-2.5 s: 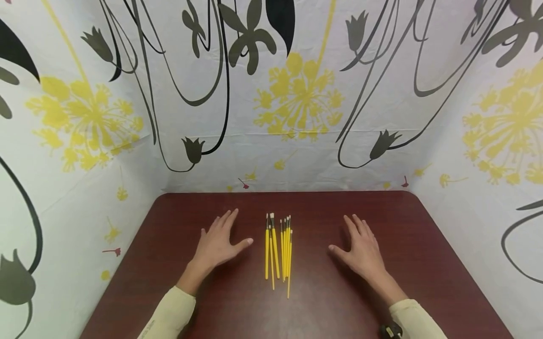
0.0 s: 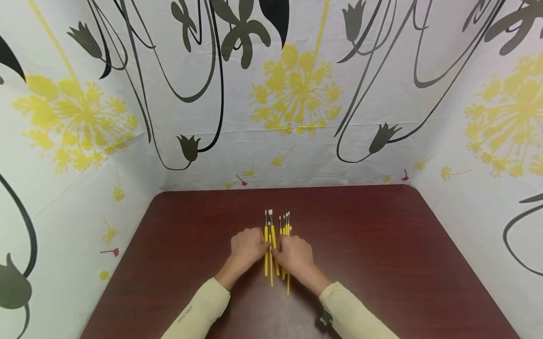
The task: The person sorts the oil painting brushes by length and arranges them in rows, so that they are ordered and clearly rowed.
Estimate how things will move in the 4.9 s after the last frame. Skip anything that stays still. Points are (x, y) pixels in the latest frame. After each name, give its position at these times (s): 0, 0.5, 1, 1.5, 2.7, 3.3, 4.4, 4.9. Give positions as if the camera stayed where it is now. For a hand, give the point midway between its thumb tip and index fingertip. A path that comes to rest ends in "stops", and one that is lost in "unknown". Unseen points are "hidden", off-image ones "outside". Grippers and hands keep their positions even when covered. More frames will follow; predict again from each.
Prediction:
thick yellow paintbrush: (266, 245) (266, 244) (266, 245) (264, 239) (257, 215) stops
thick yellow paintbrush: (274, 243) (274, 243) (276, 244) (277, 235) (267, 214) (262, 212) stops
left hand: (269, 245) (267, 246) (269, 249) (266, 244) (260, 221) (259, 214) stops
right hand: (280, 252) (282, 254) (283, 255) (285, 248) (271, 226) (267, 224) stops

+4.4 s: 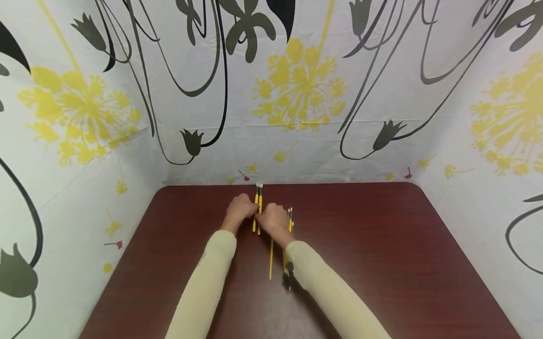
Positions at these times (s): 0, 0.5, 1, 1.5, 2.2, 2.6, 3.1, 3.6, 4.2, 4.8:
left hand: (258, 211) (259, 211) (260, 210) (261, 206) (276, 213) (280, 226) (279, 235) (277, 240) stops
right hand: (267, 219) (269, 219) (272, 220) (270, 216) (291, 220) (297, 231) (297, 241) (298, 242) (300, 243) (304, 248)

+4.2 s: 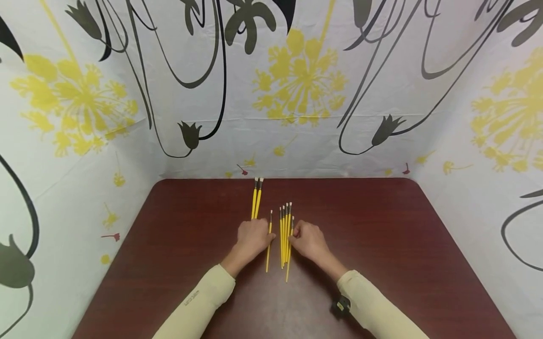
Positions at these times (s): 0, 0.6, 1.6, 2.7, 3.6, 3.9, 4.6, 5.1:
long thin yellow paintbrush: (269, 241) (268, 240) (268, 240) (270, 242) (267, 251) (262, 254) (248, 259) (241, 261)
long thin yellow paintbrush: (290, 249) (294, 248) (300, 248) (295, 251) (278, 256) (271, 259) (260, 265) (253, 269)
left hand: (275, 237) (274, 238) (272, 236) (272, 240) (271, 245) (265, 248) (252, 254) (245, 257)
right hand: (297, 238) (301, 243) (303, 243) (298, 239) (284, 243) (276, 245) (265, 252) (258, 258)

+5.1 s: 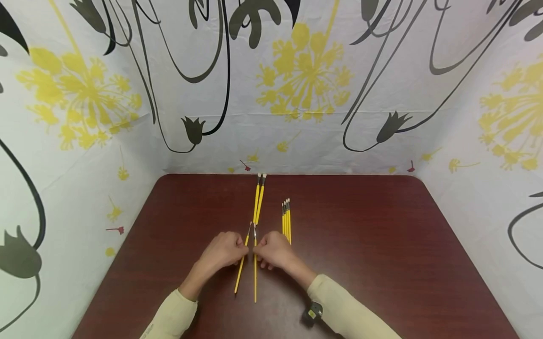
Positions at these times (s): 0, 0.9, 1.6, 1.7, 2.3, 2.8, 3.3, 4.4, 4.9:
left hand: (247, 253) (246, 257) (246, 257) (246, 257) (247, 257) (250, 252) (261, 237) (288, 225) (287, 231)
right hand: (261, 254) (261, 256) (261, 256) (261, 257) (262, 256) (261, 254) (271, 240) (297, 223) (296, 227)

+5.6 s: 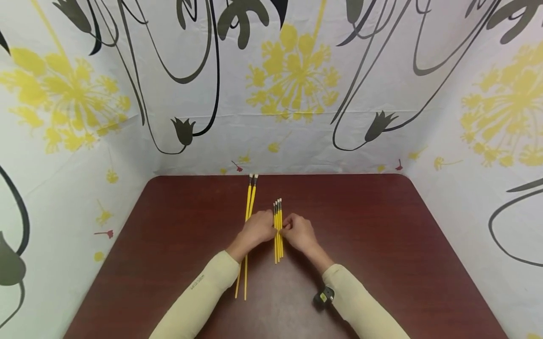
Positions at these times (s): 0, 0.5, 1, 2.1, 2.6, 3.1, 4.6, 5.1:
slim yellow paintbrush: (275, 233) (275, 233) (275, 233) (273, 231) (272, 230) (272, 230) (259, 245) (253, 255)
slim yellow paintbrush: (282, 228) (283, 228) (284, 227) (285, 228) (287, 225) (288, 225) (267, 247) (262, 256)
left hand: (278, 227) (279, 229) (278, 231) (278, 232) (277, 231) (276, 232) (260, 249) (253, 257)
right hand: (287, 228) (288, 230) (289, 232) (291, 235) (292, 235) (293, 235) (272, 254) (268, 263)

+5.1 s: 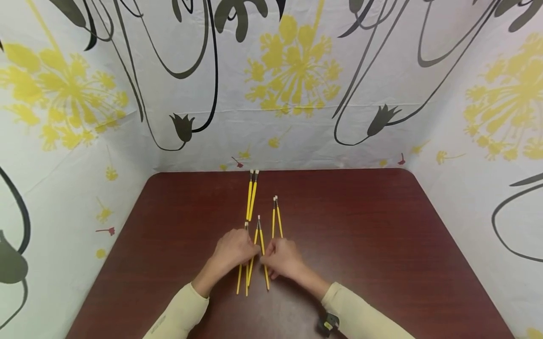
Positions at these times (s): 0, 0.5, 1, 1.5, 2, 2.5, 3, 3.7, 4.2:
left hand: (254, 254) (254, 260) (252, 258) (252, 258) (252, 257) (253, 254) (254, 241) (266, 220) (274, 215)
right hand: (269, 259) (269, 264) (268, 268) (267, 263) (266, 262) (266, 262) (264, 262) (281, 229) (285, 220)

